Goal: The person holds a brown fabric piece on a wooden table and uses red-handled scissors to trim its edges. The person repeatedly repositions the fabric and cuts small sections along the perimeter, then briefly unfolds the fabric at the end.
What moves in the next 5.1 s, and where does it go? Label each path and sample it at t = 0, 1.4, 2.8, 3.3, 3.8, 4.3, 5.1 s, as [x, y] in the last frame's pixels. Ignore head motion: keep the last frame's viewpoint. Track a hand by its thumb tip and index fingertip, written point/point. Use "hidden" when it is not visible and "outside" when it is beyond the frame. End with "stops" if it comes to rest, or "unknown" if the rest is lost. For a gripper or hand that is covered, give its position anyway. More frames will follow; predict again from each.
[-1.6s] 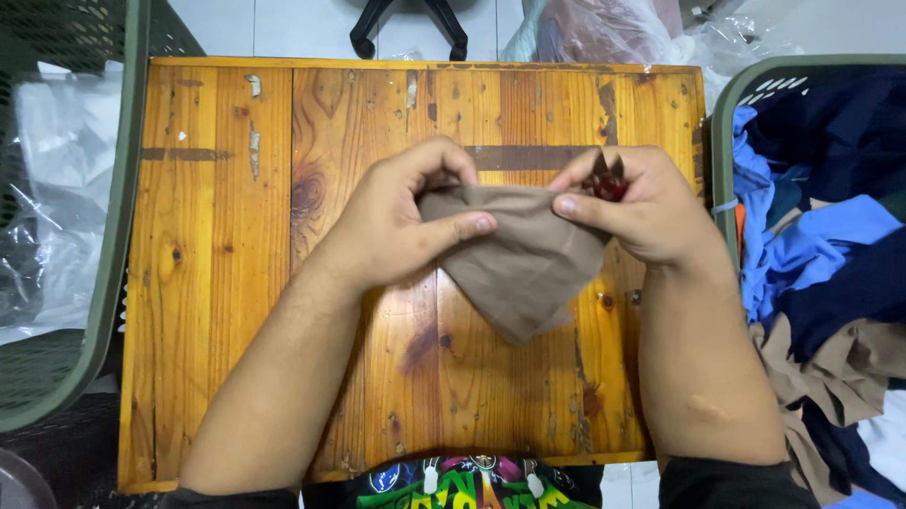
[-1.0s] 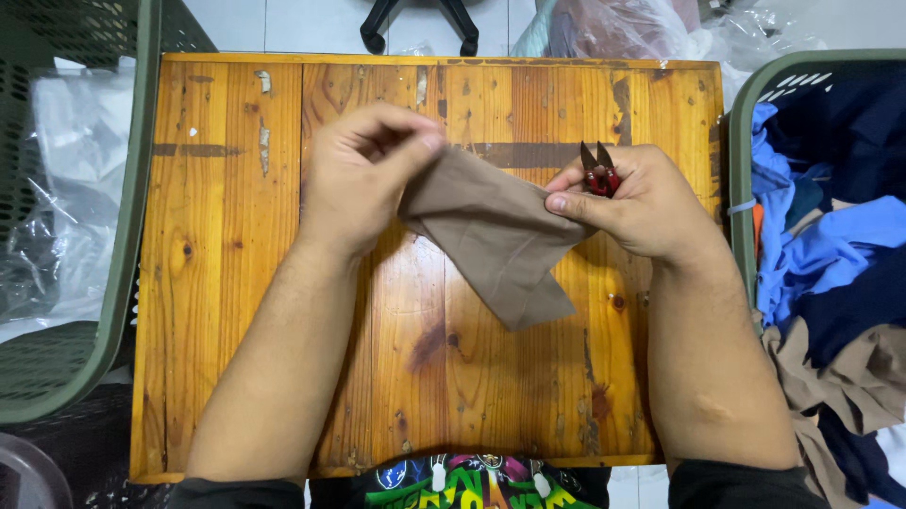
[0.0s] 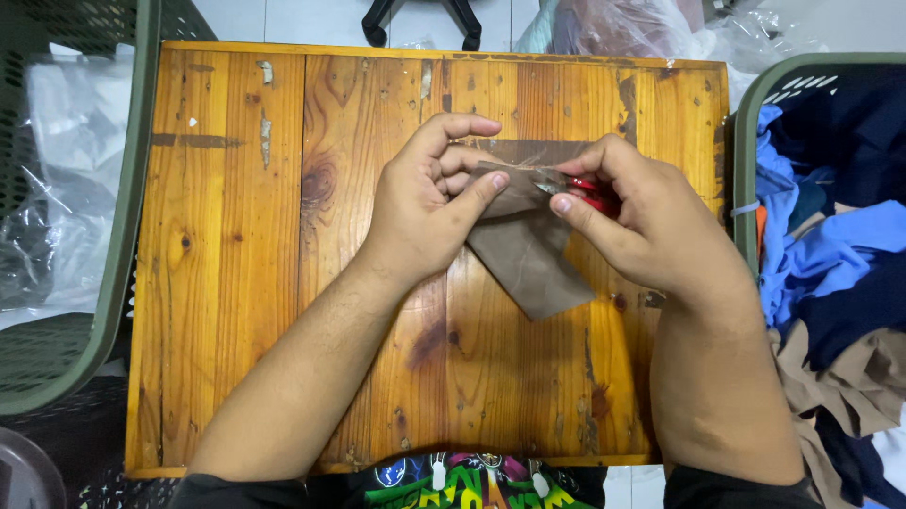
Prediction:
brown fabric piece: [521, 243] [524, 256] [525, 257] [524, 259] [524, 260] [523, 262] [516, 274]
red-handled thread scissors: [578, 189] [551, 191] [550, 189] [547, 193] [547, 195] [545, 201] [541, 216]
left hand: [503, 178]/[496, 133] [512, 193]/[505, 139] [503, 186]/[493, 133] [506, 188]/[496, 133] [503, 191]/[495, 139] [502, 194]/[495, 143] [503, 220]/[512, 159]
right hand: [559, 205]/[566, 177] [529, 208]/[545, 184] [532, 201]/[544, 186] [525, 203]/[546, 193] [524, 204]/[545, 190] [521, 203]/[538, 199] [517, 231]/[528, 207]

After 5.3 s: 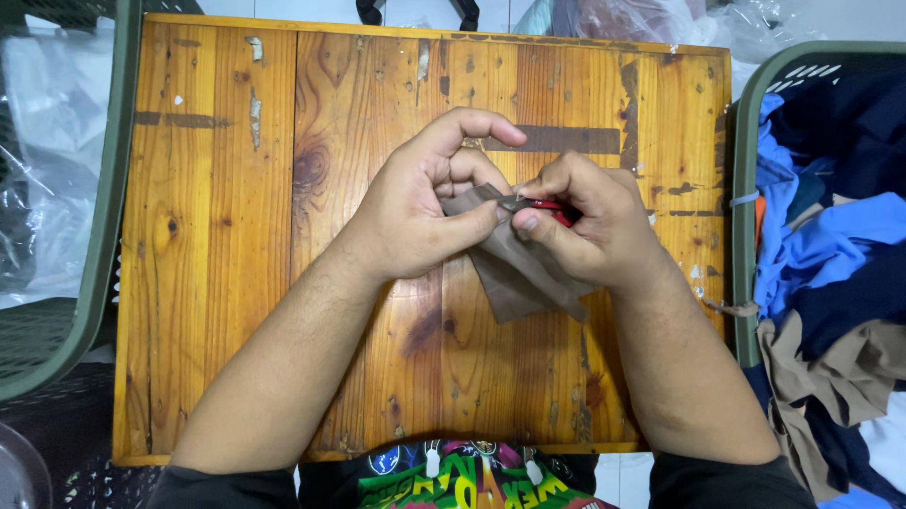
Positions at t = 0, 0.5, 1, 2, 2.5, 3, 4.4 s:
brown fabric piece: [515, 263] [517, 252] [514, 253] [514, 259] [515, 245] [519, 218] [515, 237]
red-handled thread scissors: [541, 205] [540, 189] [519, 189] [528, 201] [578, 190] [594, 171] [534, 173]
left hand: [504, 210]/[517, 147] [497, 185]/[493, 139] [496, 184]/[501, 142] [497, 191]/[501, 147] [490, 173]/[487, 127] [466, 160]/[480, 124] [506, 175]/[515, 169]
right hand: [517, 218]/[536, 204] [522, 198]/[520, 183] [521, 199]/[518, 207] [516, 211]/[517, 215] [535, 215]/[517, 152] [548, 190]/[561, 176] [532, 194]/[537, 183]

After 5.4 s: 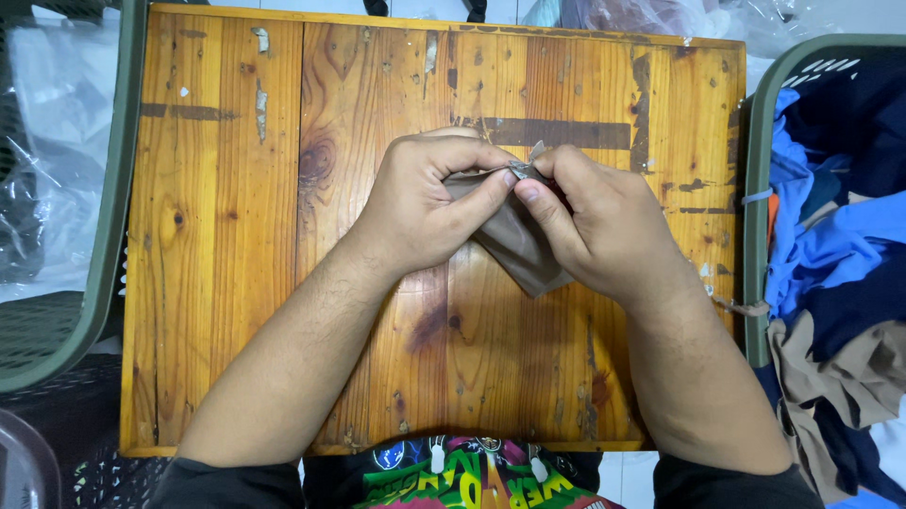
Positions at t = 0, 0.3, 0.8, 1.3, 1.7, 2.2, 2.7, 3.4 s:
brown fabric piece: [517, 238] [516, 236] [513, 238] [515, 238] [531, 225] [534, 236] [528, 239] [473, 190]
red-handled thread scissors: [528, 173] [526, 175] [523, 174] [524, 174] [601, 156] [639, 140] [605, 164] hidden
left hand: [509, 172]/[517, 174] [508, 173]/[521, 178] [507, 174]/[516, 183] [508, 176]/[511, 183] [509, 178]/[521, 165] [518, 190]/[533, 177] [512, 185]/[525, 174] [363, 111]/[395, 115]
right hand: [527, 189]/[537, 186] [528, 194]/[541, 194] [523, 193]/[539, 183] [526, 188]/[540, 189] [553, 179]/[537, 135] [570, 152]/[572, 150] [541, 195]/[562, 190] [522, 316]/[489, 315]

